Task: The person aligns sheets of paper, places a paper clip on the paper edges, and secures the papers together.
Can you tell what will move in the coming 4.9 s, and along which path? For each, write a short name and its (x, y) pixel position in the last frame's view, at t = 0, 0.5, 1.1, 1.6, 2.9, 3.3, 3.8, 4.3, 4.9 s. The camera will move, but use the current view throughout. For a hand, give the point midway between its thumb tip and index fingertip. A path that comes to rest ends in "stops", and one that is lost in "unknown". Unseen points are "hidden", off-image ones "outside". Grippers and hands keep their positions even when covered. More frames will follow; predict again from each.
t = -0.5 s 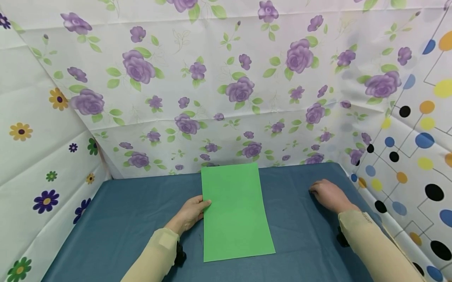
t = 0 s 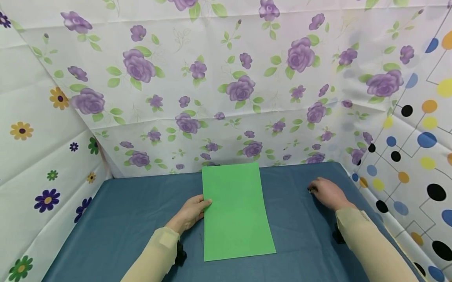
small yellow paper clip: (309, 190) (309, 191) (310, 190) (308, 191) (306, 182) (299, 179) (286, 174) (269, 167) (245, 161)
right hand: (304, 189) (304, 190) (305, 189) (303, 190) (301, 178) (296, 175) (282, 168) (265, 161) (242, 156)

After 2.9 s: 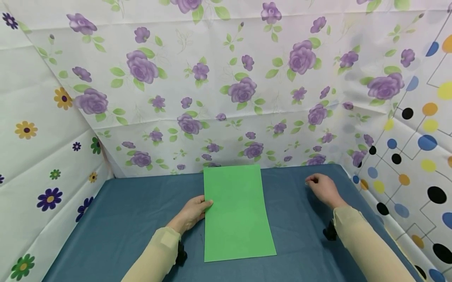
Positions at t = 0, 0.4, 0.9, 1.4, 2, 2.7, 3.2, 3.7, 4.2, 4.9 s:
small yellow paper clip: (307, 183) (300, 181) (287, 175) (270, 168) (247, 162) (225, 157) (216, 160) (213, 163) stops
right hand: (302, 179) (297, 176) (283, 169) (266, 162) (243, 157) (223, 155) (214, 157) (210, 160) stops

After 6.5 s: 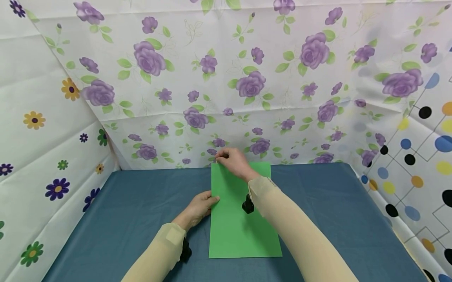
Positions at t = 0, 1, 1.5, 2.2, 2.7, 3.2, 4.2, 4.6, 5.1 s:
right hand: (214, 158) (214, 159) (218, 159) (219, 161) (219, 162) (218, 163) (219, 163) (231, 155) (262, 156)

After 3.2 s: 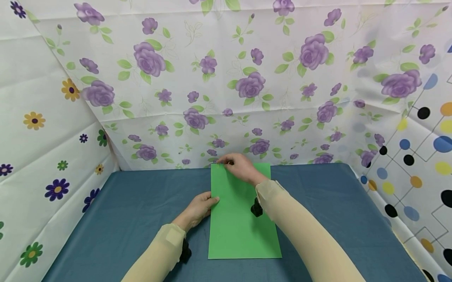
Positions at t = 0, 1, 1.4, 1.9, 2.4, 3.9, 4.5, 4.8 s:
right hand: (218, 163) (218, 164) (231, 155) (262, 156) (269, 171) (262, 197) stops

